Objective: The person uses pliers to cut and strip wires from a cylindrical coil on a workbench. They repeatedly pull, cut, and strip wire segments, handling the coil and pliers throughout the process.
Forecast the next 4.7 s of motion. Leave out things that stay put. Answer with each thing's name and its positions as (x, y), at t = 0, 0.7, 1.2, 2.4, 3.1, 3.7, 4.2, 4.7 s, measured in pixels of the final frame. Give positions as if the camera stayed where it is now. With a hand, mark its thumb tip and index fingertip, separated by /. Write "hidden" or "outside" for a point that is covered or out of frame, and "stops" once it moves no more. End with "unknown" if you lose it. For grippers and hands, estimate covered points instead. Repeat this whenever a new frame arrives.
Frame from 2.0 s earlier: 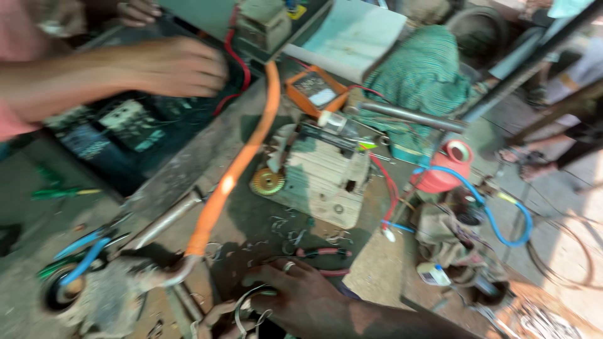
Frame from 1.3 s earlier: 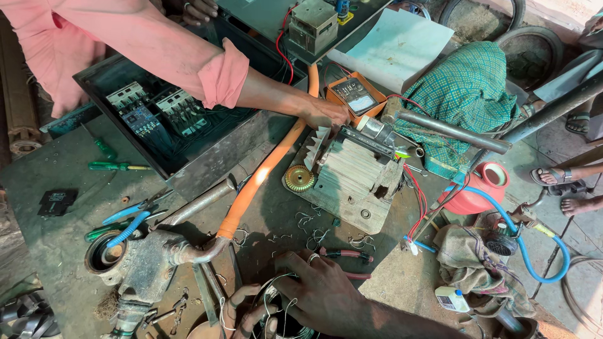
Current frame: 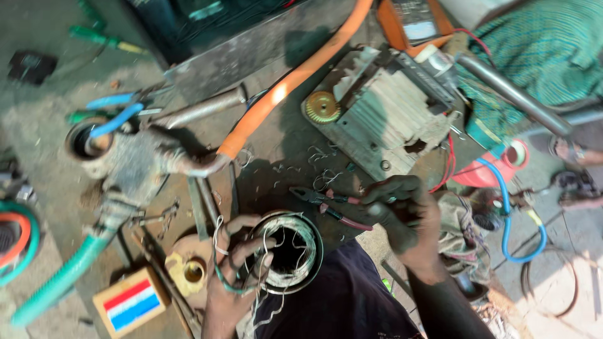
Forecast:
red and black handled pliers: (328, 203) (335, 187) (342, 164) (340, 240) (331, 261) (326, 273) (338, 254) (334, 275)
cylindrical motor stator with wire coil: (285, 252) (293, 222) stops
left hand: (272, 256)/(270, 240) (266, 282)/(255, 274) (296, 314)/(285, 308) outside/(176, 338) (274, 328)/(265, 319) (275, 336)/(269, 326) outside (284, 324)/(277, 315)
right hand: (372, 209)/(382, 192) (358, 222)/(352, 202) (384, 199)/(377, 187) (347, 306)/(327, 278) (344, 332)/(328, 298) outside/(315, 317) (343, 317)/(330, 298) outside/(323, 314)

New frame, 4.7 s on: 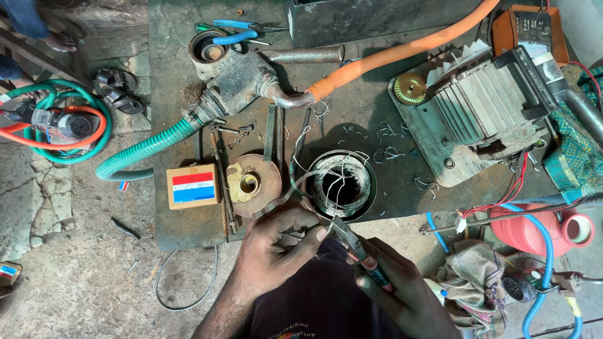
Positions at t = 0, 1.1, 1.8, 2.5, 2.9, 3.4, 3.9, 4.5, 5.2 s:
red and black handled pliers: (358, 252) (350, 257) (466, 217) (500, 205) (418, 252) (390, 238) (355, 193) (353, 199) (384, 187)
left hand: (325, 235)/(320, 228) (294, 241)/(285, 234) (262, 230)/(247, 230) (228, 210)/(216, 211) (296, 202)/(291, 181) (324, 230)/(324, 221) (318, 227)/(320, 218) (318, 230)/(320, 217) (319, 215)/(321, 204)
right hand: (356, 281)/(353, 254) (355, 284)/(349, 242) (444, 245)/(441, 216) (492, 231)/(480, 220) (431, 275)/(420, 248) (403, 261)/(395, 239) (406, 228)/(378, 176) (384, 221)/(367, 176) (391, 209)/(374, 198)

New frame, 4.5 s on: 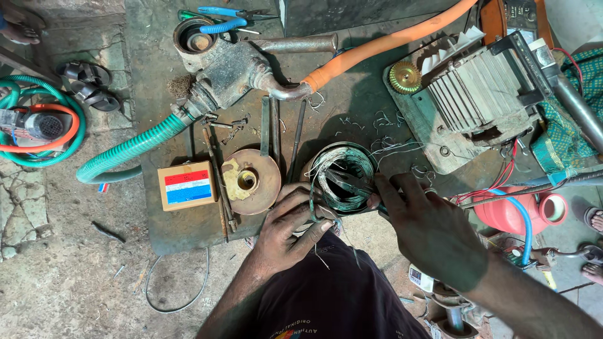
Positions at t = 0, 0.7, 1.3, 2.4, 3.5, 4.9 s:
red and black handled pliers: (366, 192) (396, 179) (408, 228) (379, 186) (365, 187) (432, 230)
left hand: (330, 225)/(332, 212) (330, 209)/(332, 198) (326, 185)/(335, 165) (315, 182)/(315, 164) (323, 189)/(311, 156) (342, 212)/(344, 196)
right hand: (398, 212)/(379, 168) (404, 200)/(385, 189) (431, 259)/(413, 231) (423, 224)/(395, 168) (401, 202)/(401, 181) (413, 250)/(405, 231)

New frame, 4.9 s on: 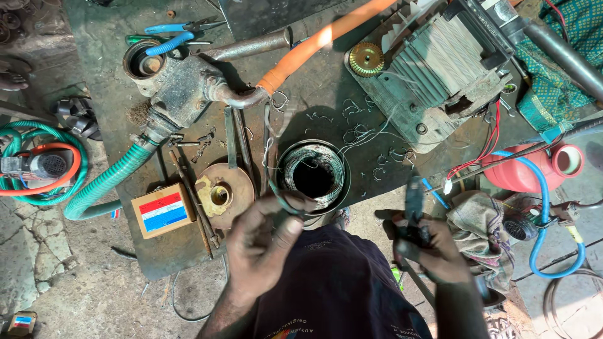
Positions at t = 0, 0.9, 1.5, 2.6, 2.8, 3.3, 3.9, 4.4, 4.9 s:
red and black handled pliers: (414, 217) (325, 241) (325, 247) (272, 270) (268, 274) (356, 249) (464, 220) (432, 216) (430, 217)
left hand: (297, 222)/(298, 205) (290, 249)/(280, 229) (290, 258)/(281, 240) (242, 297)/(251, 275) (243, 299)/(250, 280) (293, 293)/(297, 278) (405, 243)/(396, 214) (316, 181)/(310, 163) (342, 199)/(309, 149)
right hand: (397, 240)/(386, 222) (325, 258)/(305, 245) (322, 262)/(309, 261) (285, 279)/(272, 262) (280, 282)/(277, 280) (354, 270)/(348, 261) (437, 233)/(422, 218) (413, 227)/(400, 218) (410, 227)/(398, 218)

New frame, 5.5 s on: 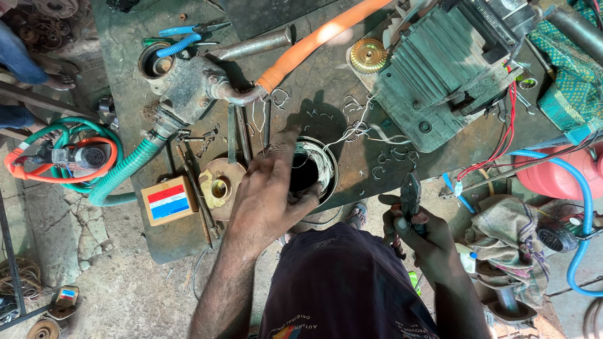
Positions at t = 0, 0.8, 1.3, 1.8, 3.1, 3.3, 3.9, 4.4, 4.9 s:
red and black handled pliers: (409, 209) (329, 148) stops
cylindrical motor stator with wire coil: (304, 171) (306, 169) (309, 170) (316, 179) (307, 169) (302, 167) (307, 157) (309, 157) (312, 168)
left hand: (314, 189)/(288, 133) (298, 217)/(264, 158) (299, 193)/(272, 154) (288, 160)/(276, 148) (300, 159)/(287, 137) (288, 153)/(280, 131) (283, 139)/(284, 116) (294, 152)/(285, 113) (299, 177)/(297, 132)
right hand: (398, 221)/(390, 215) (326, 206)/(334, 145) (320, 206)/(331, 161) (341, 162)/(339, 140) (328, 173)/(334, 133) (323, 172)/(328, 135) (331, 157)/(330, 134) (328, 165)/(333, 139) (335, 179)/(343, 140)

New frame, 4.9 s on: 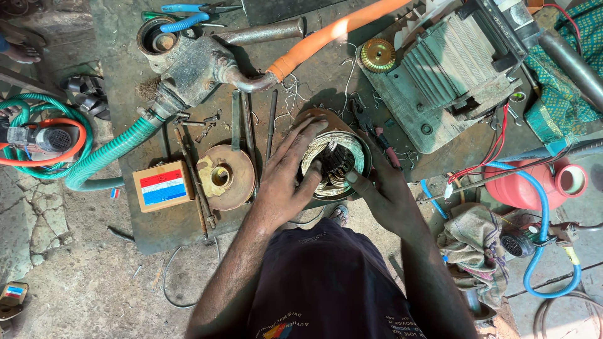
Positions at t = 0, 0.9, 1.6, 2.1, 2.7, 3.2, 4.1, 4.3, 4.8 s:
cylindrical motor stator with wire coil: (332, 160) (323, 153) (320, 154) (320, 156) (309, 157) (296, 156) (295, 156) (297, 155) (324, 151)
left hand: (317, 168)/(321, 123) (312, 195)/(294, 137) (312, 190)/(273, 116) (335, 184)/(287, 116) (322, 189)/(271, 124) (309, 188)/(260, 120) (288, 182)/(249, 110) (289, 181)/(251, 108) (325, 180)/(280, 102)
right hand: (353, 173)/(360, 135) (322, 202)/(372, 139) (353, 194)/(355, 176) (398, 164)/(378, 169) (401, 167)/(383, 156) (374, 191)/(374, 174) (306, 194)/(359, 158) (308, 195)/(352, 160) (336, 192)/(359, 152)

